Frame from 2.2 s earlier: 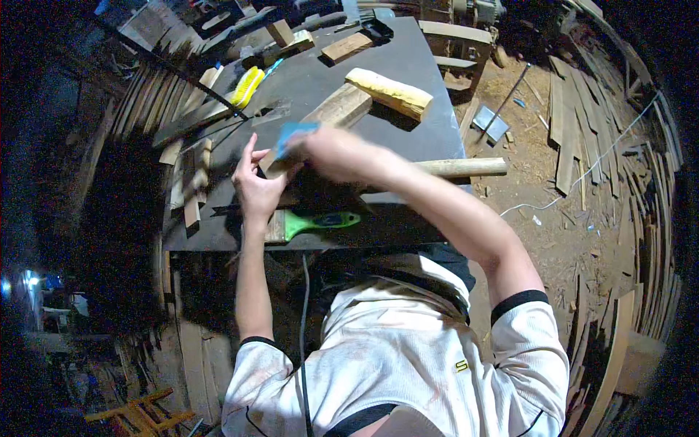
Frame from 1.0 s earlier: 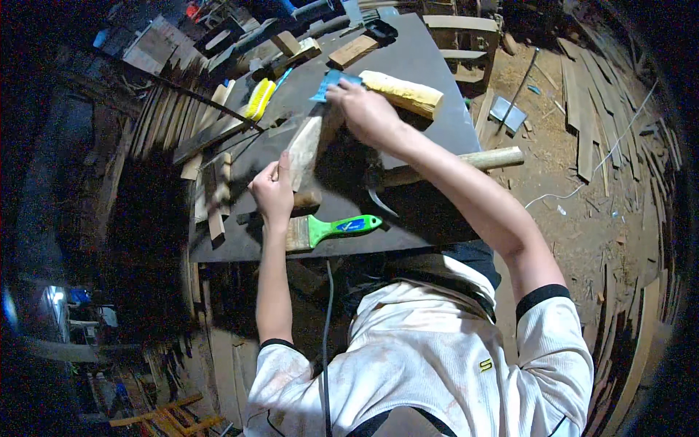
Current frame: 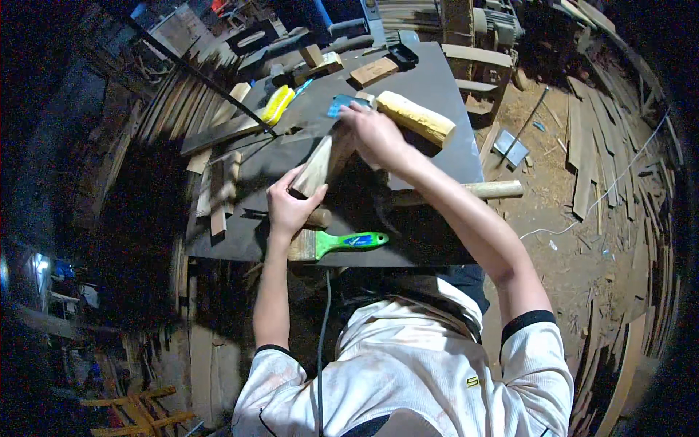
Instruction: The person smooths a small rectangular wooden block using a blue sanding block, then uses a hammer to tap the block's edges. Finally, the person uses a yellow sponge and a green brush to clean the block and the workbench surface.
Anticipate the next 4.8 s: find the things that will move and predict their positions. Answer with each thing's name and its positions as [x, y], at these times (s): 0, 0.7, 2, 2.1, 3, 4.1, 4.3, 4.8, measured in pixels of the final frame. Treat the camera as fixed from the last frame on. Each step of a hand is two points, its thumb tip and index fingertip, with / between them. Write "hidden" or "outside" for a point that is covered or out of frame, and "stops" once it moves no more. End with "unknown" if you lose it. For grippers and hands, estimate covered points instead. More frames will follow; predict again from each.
pale rectangular wooden block: [330, 155] [307, 146] [290, 130] [302, 131] [299, 135] [292, 137] [293, 135] [282, 144]
blue sandpaper: [346, 107] [293, 127] [284, 95] [308, 111] [309, 121] [280, 110] [299, 116] [286, 117]
left hand: [322, 188]/[306, 167] [274, 153]/[267, 146] [272, 95]/[259, 77] [277, 94]/[262, 76] [273, 106]/[257, 84] [266, 110]/[248, 91] [269, 108]/[253, 87] [287, 125]/[255, 101]
right hand: [355, 130]/[341, 111] [308, 148]/[290, 133] [306, 119]/[302, 118] [322, 129]/[318, 128] [329, 138]/[320, 132] [312, 136]/[301, 128] [333, 136]/[316, 126] [312, 141]/[295, 126]

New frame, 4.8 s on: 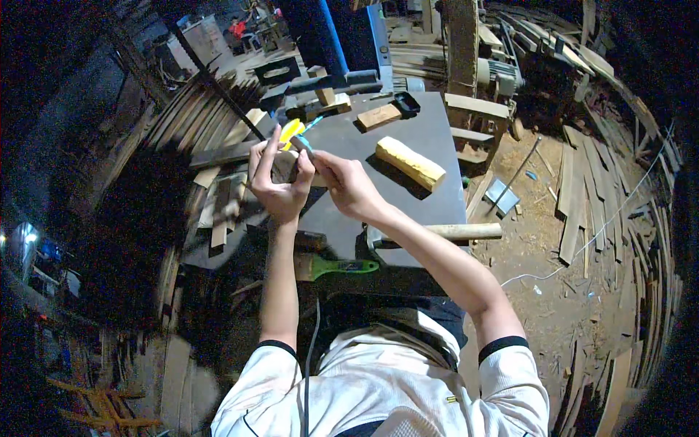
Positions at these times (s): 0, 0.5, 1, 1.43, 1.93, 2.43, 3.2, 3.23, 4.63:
pale rectangular wooden block: [297, 169] [318, 175] [308, 193] [315, 185] [316, 207] [329, 201] [345, 201] stops
blue sandpaper: [304, 146] [320, 150] [301, 163] [324, 147] [306, 177] [325, 164] [343, 156] [338, 161] [356, 164]
left hand: [304, 154]/[280, 127] [324, 182]/[309, 142] [307, 203]/[295, 165] [316, 203]/[307, 168] [323, 242]/[293, 194] [333, 239]/[314, 199] [355, 240]/[341, 192] [354, 241]/[339, 193] [339, 236]/[337, 208]
right hand: [322, 172]/[310, 156] [334, 167]/[323, 157] [319, 174]/[311, 166] [333, 163]/[324, 152] [324, 188]/[313, 180] [334, 188]/[324, 173] [349, 181]/[339, 167] [349, 181]/[337, 167] [361, 182]/[353, 174]

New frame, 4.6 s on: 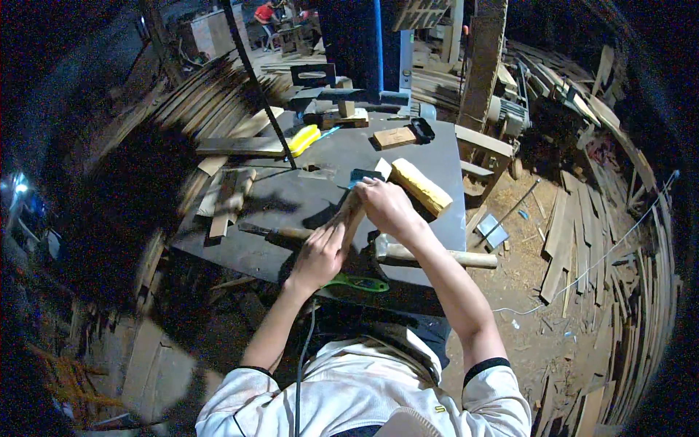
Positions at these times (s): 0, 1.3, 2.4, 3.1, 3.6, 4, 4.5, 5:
blue sandpaper: [366, 179] [354, 195] [356, 196] [380, 177] [379, 174] [372, 167] [355, 190] [384, 162]
left hand: [340, 246]/[342, 219] [358, 249]/[311, 193] [360, 249]/[306, 195] [358, 248]/[326, 195] [353, 247]/[336, 201] [348, 248]/[343, 205] [352, 241]/[329, 200] [354, 242]/[331, 198]
right hand: [369, 197]/[361, 188] [369, 217]/[359, 199] [374, 220]/[359, 205] [385, 202]/[374, 183] [385, 199]/[374, 180] [380, 195]/[369, 176] [375, 204]/[359, 189] [383, 188]/[372, 174]

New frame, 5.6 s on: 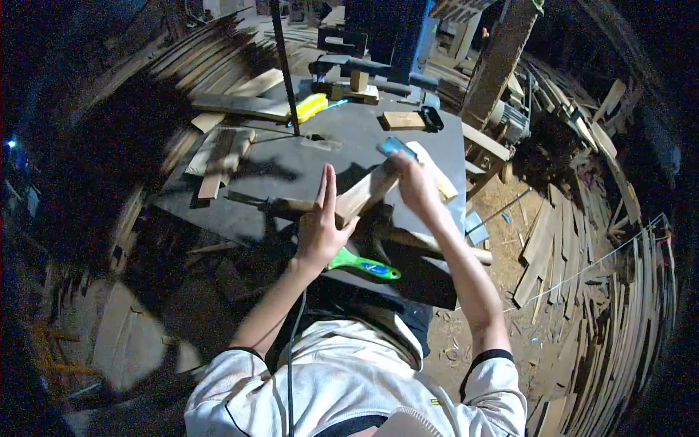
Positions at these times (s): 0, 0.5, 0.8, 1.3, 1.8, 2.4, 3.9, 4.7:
pale rectangular wooden block: [372, 186] [367, 185] [371, 184] [373, 187] [375, 201] [377, 195] [368, 196] [365, 193]
blue sandpaper: [396, 150] [358, 177] [361, 177] [401, 148] [396, 162] [390, 165] [393, 156] [377, 177]
left hand: [355, 219]/[326, 165] [354, 220]/[332, 169] [351, 216]/[333, 168] [357, 221]/[347, 174] [355, 234]/[362, 192] [349, 229]/[364, 200] [352, 228]/[325, 173] [343, 231]/[318, 173]
right hand: [396, 178]/[383, 163] [382, 199]/[364, 181] [381, 194]/[366, 176] [405, 165]/[393, 150] [407, 189]/[393, 167] [401, 192]/[388, 173] [393, 184]/[383, 165] [388, 206]/[373, 189]

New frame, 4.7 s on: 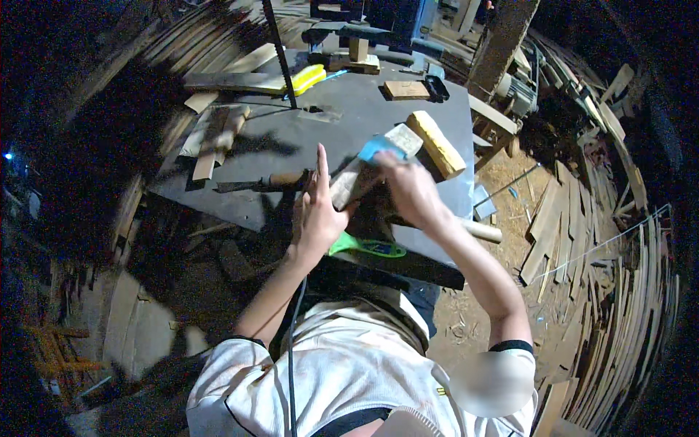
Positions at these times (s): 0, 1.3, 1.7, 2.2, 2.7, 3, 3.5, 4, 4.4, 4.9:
blue sandpaper: [381, 151] [404, 132] [379, 141] [379, 141] [363, 155] [361, 157] [384, 134] [383, 146] [370, 154] [410, 123]
right hand: [394, 182]/[378, 164] [395, 165]/[392, 148] [385, 166]/[382, 150] [379, 176]/[378, 157] [370, 178]/[368, 156] [373, 177]/[373, 162] [378, 162]/[375, 148] [385, 184]/[375, 167] [375, 177]/[374, 163] [401, 149]/[400, 142]

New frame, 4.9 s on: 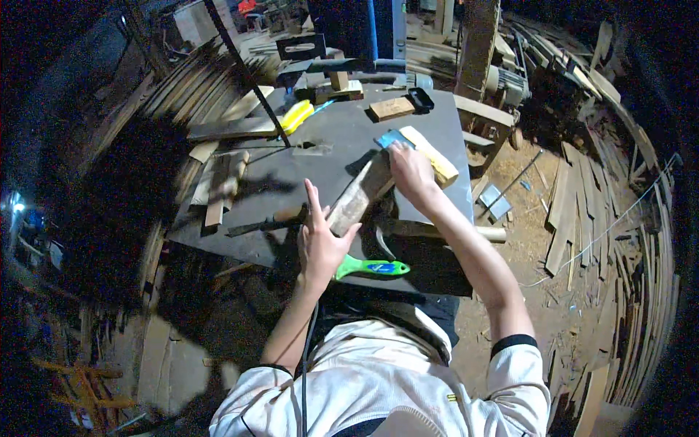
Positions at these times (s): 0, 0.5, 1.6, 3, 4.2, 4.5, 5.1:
blue sandpaper: [393, 140] [379, 152] [337, 156] [327, 176] stops
green-handled paintbrush: [362, 265] [362, 265] [362, 265] [351, 278] [282, 179] stops
claw hammer with wooden handle: [440, 232] [440, 232] [440, 232] [440, 232] [440, 232] [434, 230] [434, 256]
chisel with wooden handle: [271, 222] [271, 222] [271, 222] [271, 222] [271, 222] [274, 226] [305, 213]
left hand: [354, 228]/[305, 181] [351, 227]/[302, 183] [348, 230]/[304, 183] [353, 286]/[350, 262] [299, 228]/[292, 204] [297, 228]/[293, 207] [331, 212]/[322, 183]
right hand: [390, 167]/[388, 160] [380, 183]/[379, 175] [353, 183]/[338, 148] [383, 163]/[378, 151] [404, 196]/[414, 186] [422, 236]/[442, 224] [446, 266]/[452, 268]

